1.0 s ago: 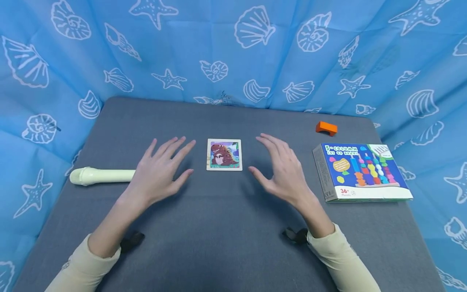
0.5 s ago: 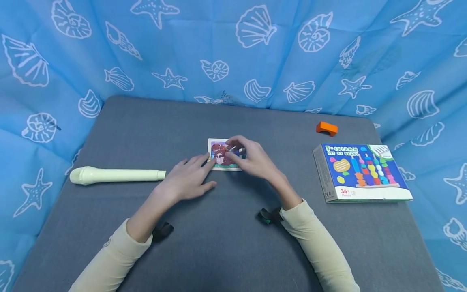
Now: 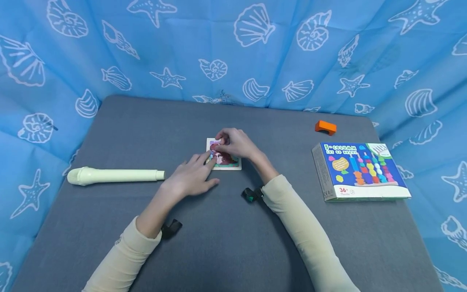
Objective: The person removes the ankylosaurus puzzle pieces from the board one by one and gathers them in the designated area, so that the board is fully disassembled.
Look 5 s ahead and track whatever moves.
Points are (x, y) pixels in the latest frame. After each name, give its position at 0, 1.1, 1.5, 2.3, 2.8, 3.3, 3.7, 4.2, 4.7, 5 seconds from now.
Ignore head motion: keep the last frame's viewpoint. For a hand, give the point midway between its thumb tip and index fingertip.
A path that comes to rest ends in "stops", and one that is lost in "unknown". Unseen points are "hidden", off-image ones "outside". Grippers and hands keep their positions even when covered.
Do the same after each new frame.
purple and dark red corner puzzle piece: (215, 144) (215, 144) (215, 144) (216, 143) (215, 143) (216, 142) (224, 143) (248, 142) stops
right hand: (220, 144) (219, 146) (219, 145) (218, 145) (216, 144) (219, 143) (229, 142) (253, 140) stops

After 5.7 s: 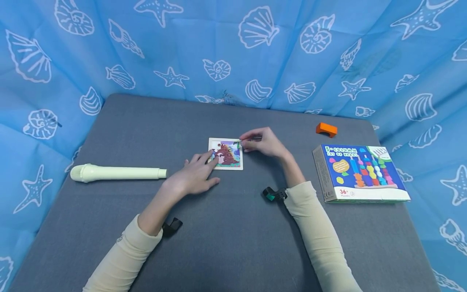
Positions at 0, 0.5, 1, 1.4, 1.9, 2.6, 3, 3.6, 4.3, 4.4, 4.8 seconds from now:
purple and red edge puzzle piece: (225, 145) (225, 145) (226, 143) (226, 143) (227, 145) (240, 144) (260, 142) (266, 144) stops
right hand: (245, 142) (227, 146) (224, 146) (225, 146) (226, 145) (242, 144) (262, 142) (270, 142) (257, 141) (251, 143) (236, 147)

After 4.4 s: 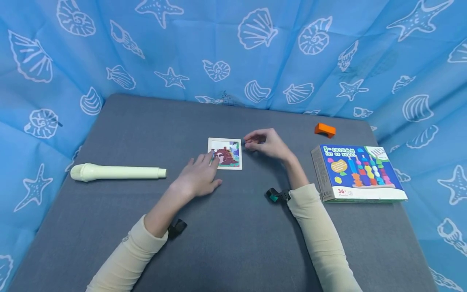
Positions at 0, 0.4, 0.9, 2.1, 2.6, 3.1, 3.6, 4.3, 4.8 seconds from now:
white, green and purple corner puzzle piece: (234, 146) (234, 146) (234, 145) (260, 144) (281, 144) stops
left hand: (226, 169) (238, 170) (238, 169) (238, 170) (237, 170) (236, 177) stops
right hand: (250, 143) (235, 147) (235, 148) (265, 142) (285, 142) (285, 142) (278, 140) (237, 146) (220, 150)

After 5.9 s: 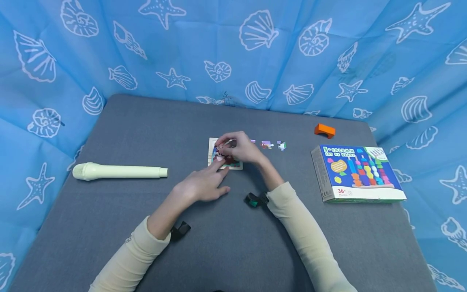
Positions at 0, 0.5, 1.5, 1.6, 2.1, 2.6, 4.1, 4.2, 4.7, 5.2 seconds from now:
blue edge puzzle piece with dinosaur face: (217, 150) (241, 151) (252, 157) stops
dark red center puzzle piece: (226, 153) (226, 153) (226, 153) (226, 153) (226, 153) (226, 151) (267, 156) (268, 158) (268, 158) hidden
right hand: (223, 148) (247, 148) (256, 152) (253, 152) (234, 152) (229, 152) (273, 154) (274, 155) (276, 152) (257, 152)

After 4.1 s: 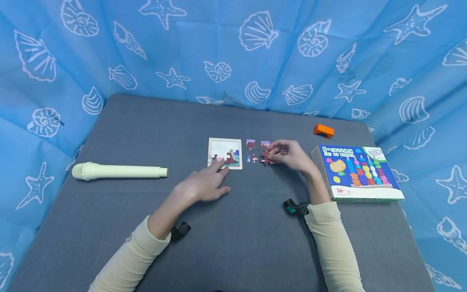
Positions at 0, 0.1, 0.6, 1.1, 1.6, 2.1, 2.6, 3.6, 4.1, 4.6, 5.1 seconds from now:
blue and purple edge puzzle piece: (234, 153) (234, 153) (234, 153) (234, 153) (234, 153) (234, 152) (235, 153) (275, 158) (281, 159) stops
right hand: (272, 154) (274, 155) (275, 152) (256, 152) (238, 154) (236, 153) (238, 154) (279, 157) (287, 158) (280, 156) (254, 155)

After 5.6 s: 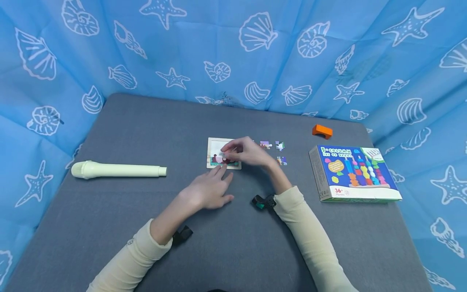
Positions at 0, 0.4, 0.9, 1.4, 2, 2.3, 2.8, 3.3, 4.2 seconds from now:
green and maroon corner puzzle piece: (215, 161) (215, 160) (216, 159) (227, 159) (250, 170) (252, 174) stops
right hand: (228, 154) (221, 157) (221, 157) (234, 155) (257, 165) (258, 169) (258, 170) (250, 164) (227, 160)

